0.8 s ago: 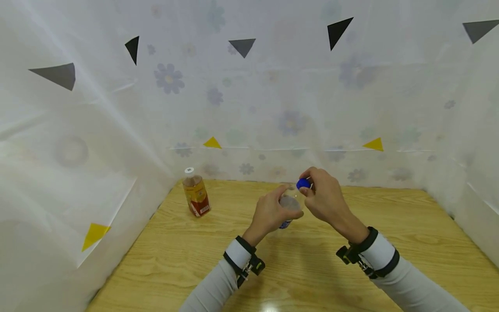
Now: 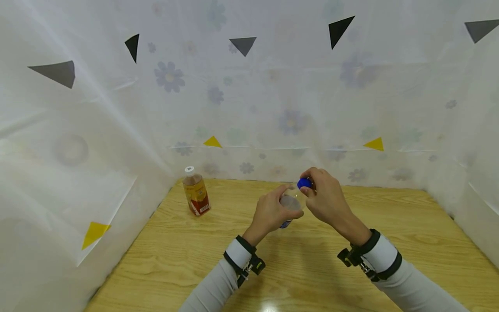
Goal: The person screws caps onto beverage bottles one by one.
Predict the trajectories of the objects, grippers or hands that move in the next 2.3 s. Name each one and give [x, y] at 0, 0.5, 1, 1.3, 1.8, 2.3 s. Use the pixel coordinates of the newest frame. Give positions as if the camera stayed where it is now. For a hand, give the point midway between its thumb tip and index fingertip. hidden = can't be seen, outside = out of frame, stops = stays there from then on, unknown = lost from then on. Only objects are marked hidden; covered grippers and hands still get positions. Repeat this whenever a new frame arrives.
clear plastic bottle with blue label: [289, 207] [289, 207] [290, 207] [291, 207] [287, 200] [268, 159]
blue bottle cap: [304, 184] [304, 183] [303, 184] [304, 183] [295, 174] [270, 131]
left hand: [302, 199] [301, 199] [301, 198] [301, 199] [297, 191] [275, 149]
right hand: [304, 184] [303, 183] [305, 183] [310, 194] [311, 201] [312, 204]

